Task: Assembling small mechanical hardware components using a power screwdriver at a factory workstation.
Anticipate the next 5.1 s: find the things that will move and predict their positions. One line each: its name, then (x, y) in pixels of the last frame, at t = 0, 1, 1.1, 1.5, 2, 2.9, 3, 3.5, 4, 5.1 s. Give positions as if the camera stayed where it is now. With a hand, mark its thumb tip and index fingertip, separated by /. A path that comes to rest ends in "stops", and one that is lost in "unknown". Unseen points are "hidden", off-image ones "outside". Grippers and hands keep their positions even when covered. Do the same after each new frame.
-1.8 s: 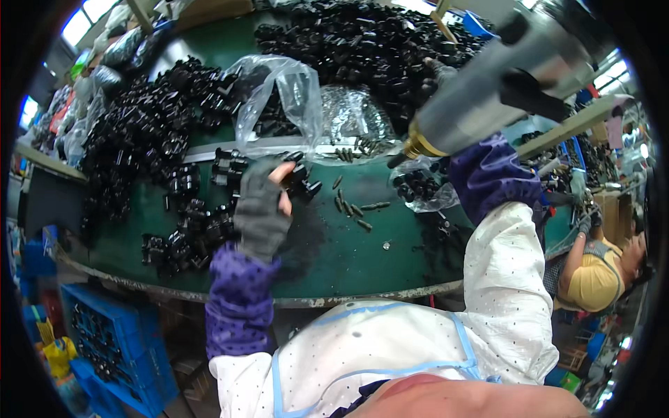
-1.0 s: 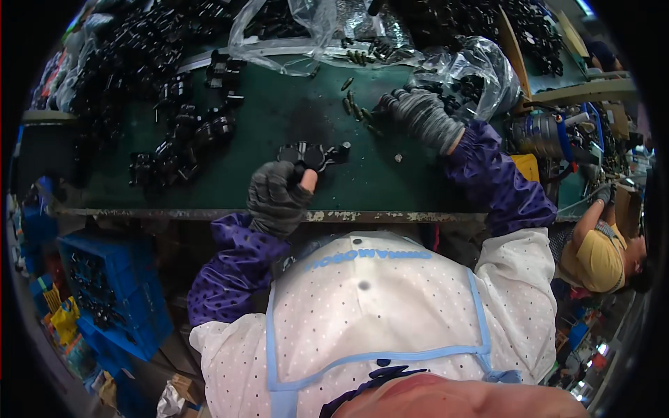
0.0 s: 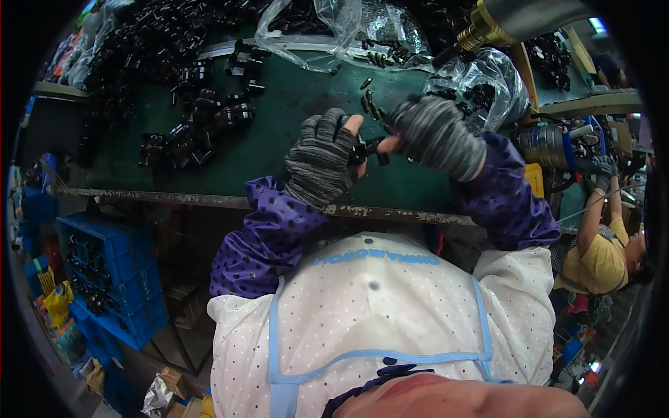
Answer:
silver power screwdriver: (517, 17) (457, 51) (453, 50) (452, 43) stops
black hinge assembly: (358, 153) (371, 135) (375, 135) (360, 151) (359, 153) (356, 147) (356, 147) (363, 148) (357, 155) (372, 133)
small black knob: hidden hidden hidden hidden hidden hidden hidden hidden (387, 119) (379, 105)
left hand: (356, 161)/(361, 119) (370, 142)/(369, 97) (369, 146)/(370, 101) (349, 164)/(364, 131) (351, 162)/(364, 138) (351, 165)/(372, 143) (352, 165)/(373, 143) (352, 163)/(367, 135) (343, 141)/(348, 121) (359, 127)/(363, 105)
right hand: (392, 140)/(402, 119) (449, 68)/outside (458, 55)/outside (450, 175)/(446, 158) (395, 137)/(395, 127) (382, 142)/(372, 132) (383, 146)/(369, 134) (438, 117)/(441, 101) (381, 134)/(377, 115) (384, 133)/(383, 118)

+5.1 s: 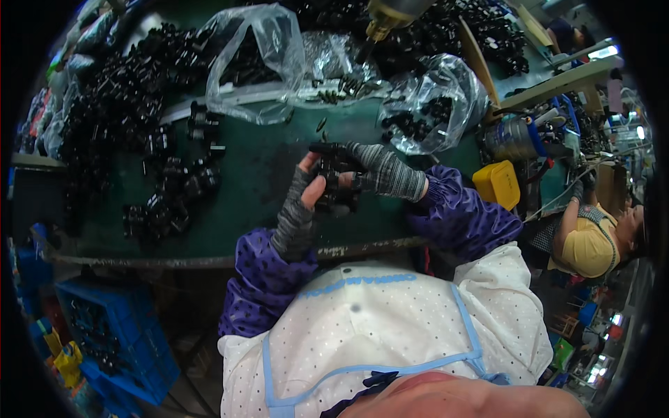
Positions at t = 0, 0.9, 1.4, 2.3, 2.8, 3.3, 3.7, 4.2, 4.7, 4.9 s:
silver power screwdriver: (395, 13) (395, 13) (395, 13) (399, 50) (401, 81) (400, 86) (374, 73) stops
black hinge assembly: (201, 181) (298, 187) (313, 185) (336, 184) (324, 184) (337, 176) (328, 203) (332, 200) (328, 196) (329, 194)
threaded metal stud: hidden (354, 149) (336, 173) hidden hidden hidden hidden hidden hidden hidden
left hand: (319, 179)/(321, 153) (290, 195)/(273, 182) (305, 200)/(311, 159) (331, 188)/(325, 151) (321, 185)/(315, 150) (334, 183)/(326, 141) (319, 206)/(327, 169) (326, 207)/(331, 186) (328, 207)/(342, 191) (329, 206)/(343, 189)
right hand: (346, 177)/(344, 160) (370, 137)/(362, 123) (345, 172)/(341, 160) outside (417, 71)/(370, 10) (398, 75)/(360, 30) (410, 178)/(399, 150) (385, 181)/(376, 174) (349, 182)/(344, 172) (345, 181)/(340, 175)

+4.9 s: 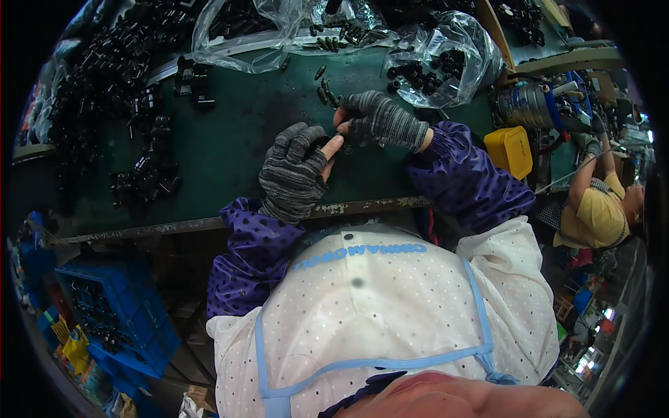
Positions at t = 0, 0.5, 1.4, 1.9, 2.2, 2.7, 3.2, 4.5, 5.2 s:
black hinge assembly: (193, 80) (193, 80) (193, 80) (193, 80) (193, 80) (193, 80) (186, 76) (310, 150) (315, 143)
left hand: (325, 158)/(341, 138) (323, 159)/(334, 136) (310, 143)/(324, 123) (310, 146)/(317, 124) (310, 138)/(317, 117) (284, 132)/(290, 111) (201, 83)/(191, 62) (311, 163)/(305, 117) (315, 145)/(309, 102)
right hand: (343, 131)/(338, 124) (358, 139)/(342, 116) (330, 117)/(323, 97) (329, 122)/(326, 110) (333, 112)/(331, 90) outside outside (323, 145)/(328, 128) (333, 136)/(341, 121)

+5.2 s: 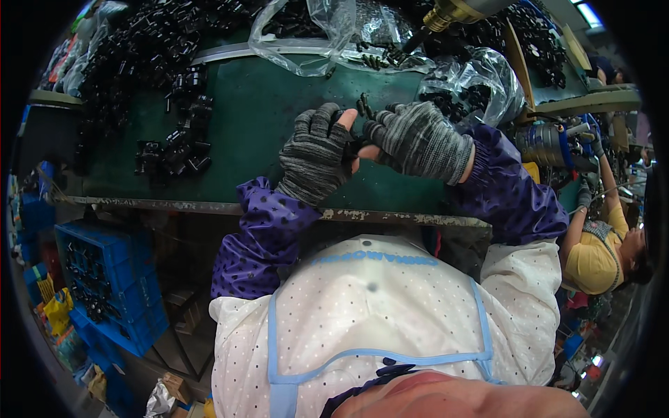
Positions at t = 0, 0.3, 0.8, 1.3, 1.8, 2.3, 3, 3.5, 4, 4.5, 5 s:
silver power screwdriver: (460, 10) (460, 10) (438, 2) (449, 36) (432, 37) hidden hidden (436, 20) stops
small black knob: hidden hidden hidden hidden hidden hidden hidden hidden hidden (421, 103) (366, 112)

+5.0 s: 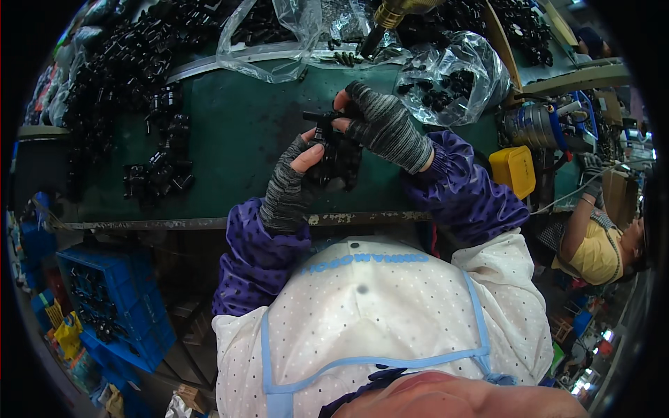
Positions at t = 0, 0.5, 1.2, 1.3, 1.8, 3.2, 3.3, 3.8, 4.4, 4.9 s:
silver power screwdriver: (395, 9) (395, 9) (395, 9) (395, 9) (395, 9) (395, 9) (395, 9) (421, 20) (405, 37) hidden
black hinge assembly: (175, 132) (175, 132) (175, 132) (175, 132) (165, 166) (321, 153) (324, 153) (331, 138) (332, 154) (330, 155)
left hand: (316, 146)/(331, 128) (323, 146)/(327, 126) (304, 148)/(307, 125) (302, 154)/(302, 132) (200, 121)/(188, 105) (325, 158)/(315, 115) (326, 159)/(316, 115) (328, 146)/(316, 101) (326, 164)/(324, 118) (319, 169)/(331, 138)
right hand: (338, 123)/(339, 107) (333, 122)/(334, 102) (476, 16)/(470, 15) (478, 8)/(474, 7) (446, 59)/(440, 55) (335, 147)/(341, 128) (343, 148)/(350, 120) outside (455, 41)/outside (433, 133)/(433, 123)

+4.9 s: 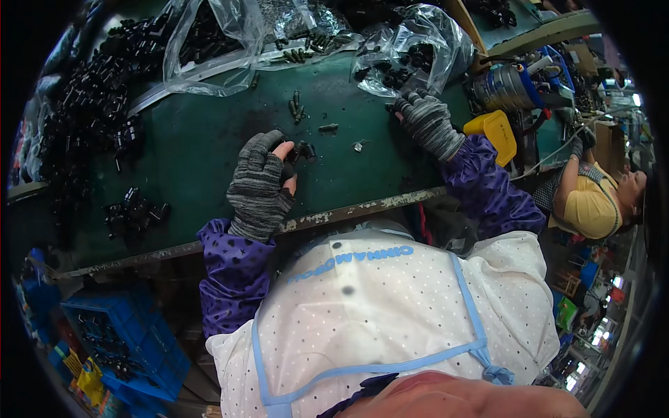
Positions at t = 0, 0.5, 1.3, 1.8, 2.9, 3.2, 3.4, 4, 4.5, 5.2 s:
black hinge assembly: (292, 159) (294, 160) (293, 157) (288, 157) (291, 155) (291, 148) (276, 149) (290, 161) (295, 146) hidden
small black knob: hidden hidden hidden hidden hidden (363, 79) (317, 111) (295, 125) hidden hidden
left hand: (286, 174)/(290, 142) (287, 173)/(290, 141) (287, 172)/(290, 141) (289, 173)/(300, 146) (288, 173)/(293, 143) (285, 167)/(284, 132) (284, 165)/(271, 133) (278, 159)/(284, 135) (284, 143)/(291, 119) (157, 189)/(133, 186)
right hand: (398, 113)/(397, 103) (375, 133)/(368, 118) (377, 128)/(376, 117) (306, 121)/(308, 132) (380, 91)/(370, 71) (370, 92)/(363, 75) (323, 118)/(312, 102) (293, 133)/(290, 119) (314, 147)/(296, 117) outside

